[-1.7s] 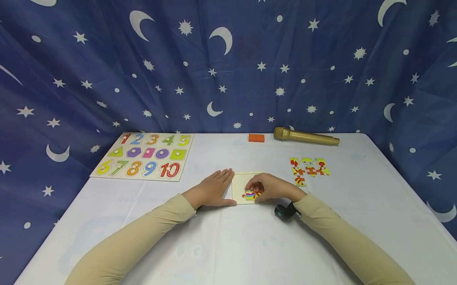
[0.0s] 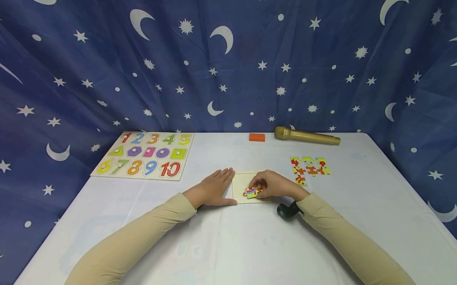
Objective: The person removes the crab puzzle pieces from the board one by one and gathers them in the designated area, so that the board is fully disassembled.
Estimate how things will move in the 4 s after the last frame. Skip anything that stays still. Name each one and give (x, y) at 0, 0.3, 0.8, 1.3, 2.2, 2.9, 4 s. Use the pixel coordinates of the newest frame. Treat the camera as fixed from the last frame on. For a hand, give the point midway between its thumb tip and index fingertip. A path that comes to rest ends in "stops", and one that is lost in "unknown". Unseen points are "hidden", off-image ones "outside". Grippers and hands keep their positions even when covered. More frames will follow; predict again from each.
crab puzzle piece with purple and rainbow stripes: (251, 192) (258, 190) (280, 188) (301, 182) (315, 180) (315, 181) hidden
right hand: (253, 194) (260, 191) (283, 188) (303, 182) (318, 181) (318, 182) (277, 185)

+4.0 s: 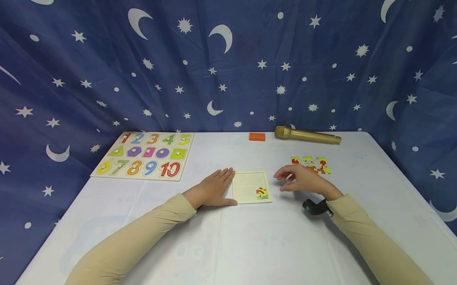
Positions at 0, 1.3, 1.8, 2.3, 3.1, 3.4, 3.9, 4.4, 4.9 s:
yellow corner puzzle piece with red crab legs: (262, 193) (261, 193) (259, 192) (258, 191) (299, 181) (323, 177) (329, 180) stops
right hand: (277, 185) (260, 195) (257, 193) (258, 192) (299, 182) (325, 180) (332, 183) stops

